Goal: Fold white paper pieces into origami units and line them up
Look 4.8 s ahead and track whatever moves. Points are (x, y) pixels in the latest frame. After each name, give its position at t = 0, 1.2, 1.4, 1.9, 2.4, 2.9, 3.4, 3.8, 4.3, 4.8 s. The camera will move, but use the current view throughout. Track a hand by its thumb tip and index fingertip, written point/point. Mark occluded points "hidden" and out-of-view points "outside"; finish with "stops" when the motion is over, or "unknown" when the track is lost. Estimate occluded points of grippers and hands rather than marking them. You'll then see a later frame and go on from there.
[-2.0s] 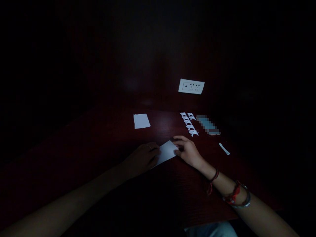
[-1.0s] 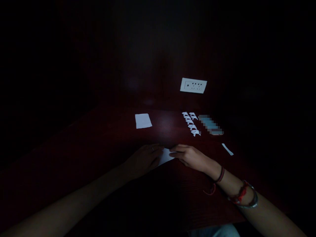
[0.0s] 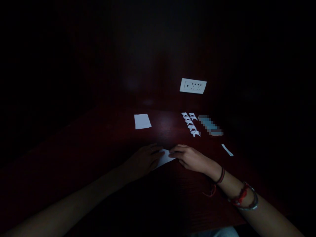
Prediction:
right hand: (179, 158)/(169, 159) (177, 161)/(169, 156) (176, 163)/(169, 156) (173, 163)/(165, 154) (172, 162)/(169, 155) (176, 161)/(175, 158) (182, 161)/(186, 162) (175, 158)/(172, 153) (175, 154)/(171, 153) (177, 149)/(171, 144)

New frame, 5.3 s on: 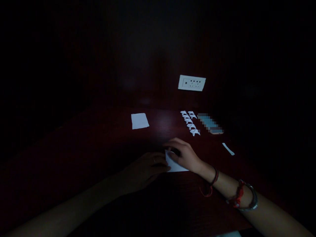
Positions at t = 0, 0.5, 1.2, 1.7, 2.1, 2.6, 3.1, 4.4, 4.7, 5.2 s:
white paper sheet: (173, 165) (171, 164) (170, 164) (169, 164) (171, 165) (171, 164) (173, 163) (177, 164) (177, 164) (173, 158)
left hand: (160, 174)/(171, 171) (155, 176)/(168, 167) (160, 177)/(167, 173) (159, 180)/(171, 172) (157, 181)/(169, 173) (157, 182)/(170, 172) (159, 178)/(173, 170) (164, 174)/(172, 166) (166, 173)/(172, 167) (167, 174)/(173, 166)
right hand: (173, 153)/(163, 146) (172, 156)/(166, 158) (175, 161)/(169, 164) (175, 162)/(172, 168) (177, 161)/(170, 165) (175, 162)/(170, 160) (178, 160)/(172, 159) (181, 159)/(175, 160) (185, 158)/(179, 161) (183, 155)/(179, 146)

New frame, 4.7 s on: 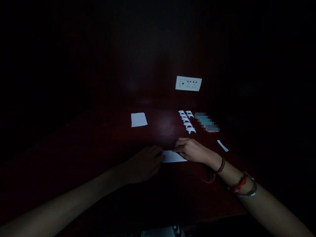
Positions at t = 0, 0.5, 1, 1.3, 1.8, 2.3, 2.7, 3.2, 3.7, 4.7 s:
white paper sheet: (171, 157) (168, 152) (170, 153) (169, 154) (167, 154) (167, 154) (167, 155) (168, 155) (168, 155) (165, 154)
left hand: (160, 165)/(166, 159) (162, 165)/(167, 158) (162, 165)/(168, 158) (161, 165)/(168, 157) (161, 163)/(168, 155) (159, 163)/(167, 155) (158, 162)/(167, 153) (158, 163)/(167, 154) (157, 162)/(167, 153) (156, 160)/(163, 149)
right hand: (178, 151)/(173, 155) (177, 149)/(174, 141) (175, 148)/(174, 143) (173, 147)/(172, 146) (174, 156)/(169, 158) (176, 158)/(169, 160) (177, 156)/(169, 158) (174, 152)/(166, 151) (174, 152)/(170, 153) (170, 155)/(168, 150)

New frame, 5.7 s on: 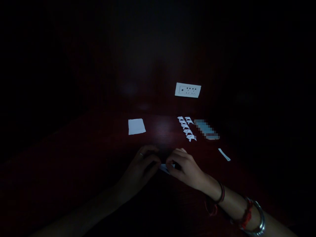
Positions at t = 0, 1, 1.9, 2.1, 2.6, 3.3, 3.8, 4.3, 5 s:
white paper sheet: (165, 168) (164, 170) (162, 171) (164, 172) (166, 169) (165, 172) (167, 170) (164, 174) (163, 176)
left hand: (157, 163)/(160, 164) (155, 164)/(157, 167) (154, 160)/(157, 163) (156, 162)/(159, 166) (159, 171)/(161, 164) (156, 178)/(168, 174) (158, 185)/(174, 180) (156, 179)/(164, 170) (154, 175)/(157, 171)
right hand: (169, 166)/(168, 168) (176, 165)/(175, 168) (171, 173)/(163, 165) (171, 166)/(168, 167) (172, 162)/(172, 166) (170, 168)/(162, 164) (169, 171)/(163, 169) (171, 170)/(164, 162) (169, 168)/(166, 168)

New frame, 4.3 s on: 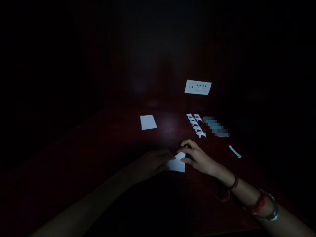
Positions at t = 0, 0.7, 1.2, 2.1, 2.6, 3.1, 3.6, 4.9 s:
white paper sheet: (177, 163) (176, 164) (173, 162) (174, 165) (177, 156) (180, 162) (176, 172) (183, 180)
left hand: (170, 167)/(178, 159) (168, 163)/(171, 160) (157, 163)/(167, 170) (163, 163)/(169, 152) (169, 160)/(173, 155) (174, 151)/(175, 150) (174, 154)/(175, 152) (176, 158)/(177, 161)
right hand: (183, 160)/(176, 152) (182, 158)/(179, 158) (189, 160)/(188, 163) (190, 171)/(180, 148) (185, 165)/(181, 140) (185, 157)/(181, 152) (182, 157)/(182, 156) (183, 161)/(180, 163)

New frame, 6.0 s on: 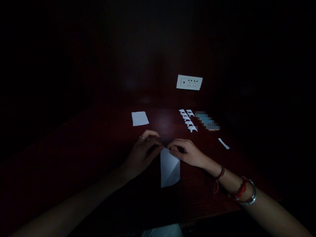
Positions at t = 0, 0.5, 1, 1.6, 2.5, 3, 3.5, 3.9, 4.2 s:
white paper sheet: (170, 167) (164, 158) (164, 158) (164, 160) (166, 158) (166, 161) (163, 157) (166, 158) (169, 154)
left hand: (160, 146)/(163, 147) (162, 150)/(162, 151) (162, 148)/(163, 150) (160, 150)/(164, 153) (160, 150)/(163, 148) (163, 153)/(163, 152) (159, 148)/(160, 151) (161, 146)/(162, 149) (164, 154)/(164, 152)
right hand: (173, 152)/(167, 151) (174, 145)/(169, 145) (174, 148)/(171, 150) (178, 150)/(179, 152) (174, 149)/(171, 140) (172, 150)/(170, 143) (171, 155)/(170, 138) (173, 150)/(169, 147) (178, 145)/(173, 143)

